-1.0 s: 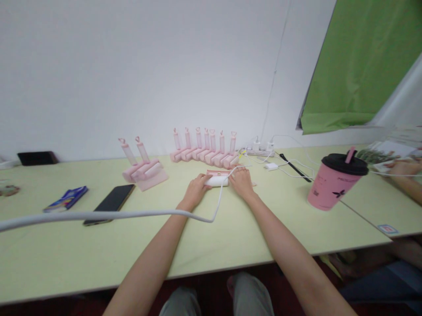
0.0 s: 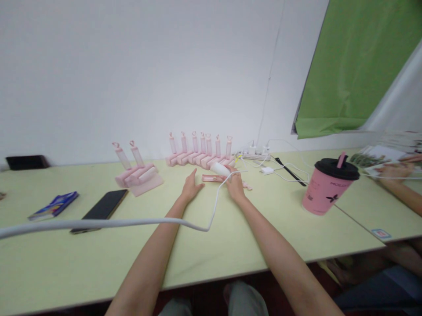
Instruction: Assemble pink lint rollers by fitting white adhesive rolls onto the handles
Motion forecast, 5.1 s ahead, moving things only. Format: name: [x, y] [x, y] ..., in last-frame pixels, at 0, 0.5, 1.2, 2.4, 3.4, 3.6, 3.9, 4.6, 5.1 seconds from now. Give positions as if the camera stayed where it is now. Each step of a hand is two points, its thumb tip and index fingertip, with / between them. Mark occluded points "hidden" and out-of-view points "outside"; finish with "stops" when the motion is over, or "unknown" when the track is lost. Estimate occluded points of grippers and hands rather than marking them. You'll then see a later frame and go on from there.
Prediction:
white adhesive roll: [220, 169] [214, 180] [216, 183] [213, 174] [205, 182] [210, 184] [216, 185] [214, 183] [215, 187]
pink lint roller handle: [218, 179] [212, 187] [207, 194] [211, 184] [215, 183] [217, 189] [220, 193] stops
left hand: [203, 185]/[197, 170] [201, 188]/[202, 180] [205, 188]/[204, 174] [205, 188]/[203, 175] [214, 193]/[208, 173] [220, 193]/[212, 175] [223, 192]/[216, 176] [225, 196]/[213, 179] [223, 199]/[214, 184]
right hand: [224, 176]/[224, 165] [221, 183]/[217, 175] [219, 189]/[216, 177] unknown

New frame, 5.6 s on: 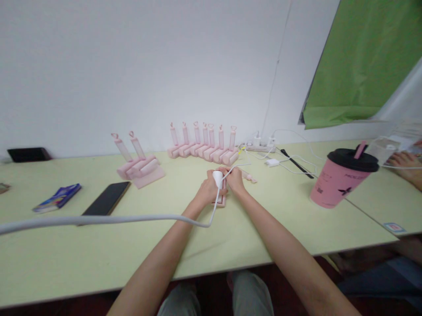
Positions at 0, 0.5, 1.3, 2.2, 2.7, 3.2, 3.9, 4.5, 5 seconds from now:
white adhesive roll: [218, 179] [217, 177] [194, 174] [195, 174] [200, 176] [199, 175] [197, 175] [183, 169] [191, 170]
pink lint roller handle: [224, 186] [224, 181] [205, 175] [206, 177] [209, 181] [208, 181] [207, 182] [195, 170] [203, 173]
left hand: [225, 191]/[216, 174] [222, 189]/[206, 163] [203, 169]/[200, 168] [204, 170]/[200, 169] [209, 176]/[203, 169] [209, 174]/[203, 168] [207, 175]/[203, 169] [192, 164]/[192, 167] [201, 167]/[199, 168]
right hand: [220, 168]/[216, 171] [221, 164]/[216, 168] [215, 176]/[215, 173] [213, 179]/[221, 177] [215, 183]/[224, 186] [213, 182]/[223, 183] [211, 184]/[221, 182] [213, 173]/[215, 168] [212, 178]/[215, 171]

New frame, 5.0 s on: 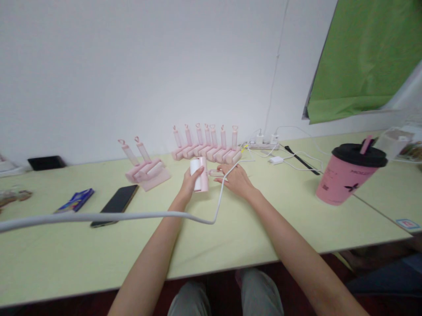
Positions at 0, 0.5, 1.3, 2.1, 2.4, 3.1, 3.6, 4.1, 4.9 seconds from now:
white adhesive roll: [195, 171] [198, 173] [202, 175] [206, 177] [205, 178] [205, 182] [207, 181] [208, 180] [198, 175]
pink lint roller handle: [206, 174] [209, 177] [211, 181] [215, 184] [213, 185] [215, 187] [215, 189] [216, 186] [208, 178]
left hand: [204, 168]/[203, 169] [208, 171]/[204, 167] [211, 175]/[205, 169] [214, 177]/[209, 171] [213, 178]/[208, 172] [213, 180]/[208, 176] [215, 180]/[209, 177] [215, 181]/[208, 176] [206, 173]/[203, 168]
right hand: [216, 178]/[218, 171] [217, 180]/[225, 177] [215, 184]/[224, 183] [217, 187]/[227, 186] [216, 186]/[224, 184] [222, 186]/[227, 187] [222, 188]/[226, 189] [223, 191]/[226, 194] [217, 180]/[218, 177]

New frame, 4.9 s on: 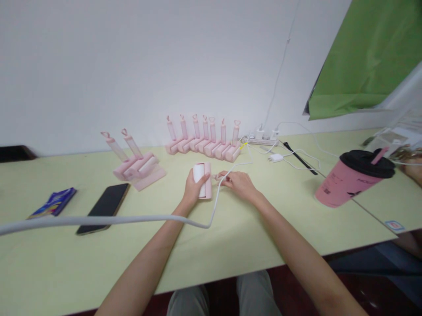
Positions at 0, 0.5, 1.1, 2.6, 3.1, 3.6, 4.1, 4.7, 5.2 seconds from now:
white adhesive roll: [199, 176] [201, 177] [206, 180] [204, 177] [204, 178] [207, 180] [203, 180] [203, 180] hidden
translucent pink roller cover: [150, 179] [150, 179] [150, 179] [150, 179] [150, 179] [150, 179] [150, 179] [180, 173] [191, 184]
left hand: [208, 175]/[204, 168] [210, 175]/[205, 168] [215, 180]/[208, 173] [211, 176]/[208, 172] [212, 176]/[207, 171] [215, 179]/[209, 173] [180, 168]/[182, 165] [172, 166]/[176, 169] [190, 176]/[188, 172]
right hand: [220, 183]/[220, 178] [219, 185]/[223, 185] [220, 191]/[225, 187] [221, 184]/[224, 183] [221, 187]/[224, 183] [221, 187]/[224, 186] [215, 187]/[219, 183] [217, 185]/[221, 181] [214, 190]/[216, 186]

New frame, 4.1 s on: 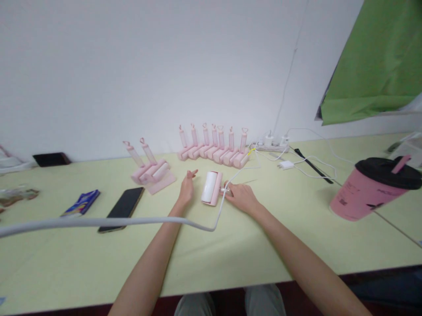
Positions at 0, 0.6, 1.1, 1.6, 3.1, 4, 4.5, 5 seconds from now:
pink lint roller handle: [218, 189] [220, 185] [215, 191] [216, 189] [216, 182] [217, 181] [220, 178] [222, 180]
translucent pink roller cover: [162, 183] [190, 178] [199, 188] [206, 186] [206, 183] [207, 184] [209, 181] [211, 183]
left hand: [189, 173]/[191, 170] [182, 171]/[186, 174] [199, 181]/[197, 177] [209, 179]/[207, 175] [206, 176]/[210, 175] [208, 178]/[216, 178] [211, 180]/[214, 174] [216, 185]/[206, 172]
right hand: [222, 192]/[227, 188] [225, 190]/[228, 186] [221, 196]/[223, 191] [221, 193]/[223, 189] [225, 185]/[218, 175] [226, 178]/[226, 173] [231, 175]/[232, 171] [230, 175]/[234, 169]

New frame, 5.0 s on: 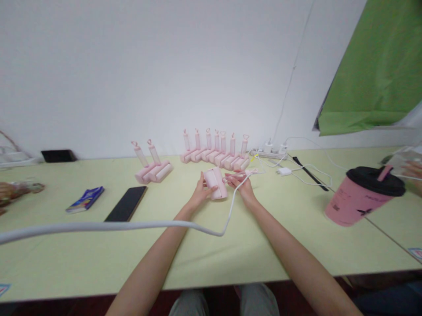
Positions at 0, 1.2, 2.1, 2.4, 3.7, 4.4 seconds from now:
pink lint roller handle: [223, 183] [172, 173] [166, 168] stops
translucent pink roller cover: [212, 184] [175, 177] [168, 174] [164, 177] stops
pink lint roller with roll: [243, 157] [243, 157] [243, 157] [243, 157] [225, 176] [212, 190]
translucent pink roller cover: [239, 162] [239, 162] [239, 162] [239, 162] [220, 180] [202, 187]
left hand: [217, 186]/[208, 174] [172, 175]/[169, 175] [170, 180]/[160, 171] [172, 180]/[158, 171] [215, 195]/[211, 178] unknown
right hand: [231, 177]/[235, 172] [222, 197]/[216, 191] [225, 194]/[218, 190] [235, 179]/[233, 166] [220, 185]/[221, 173] [219, 193]/[217, 187]

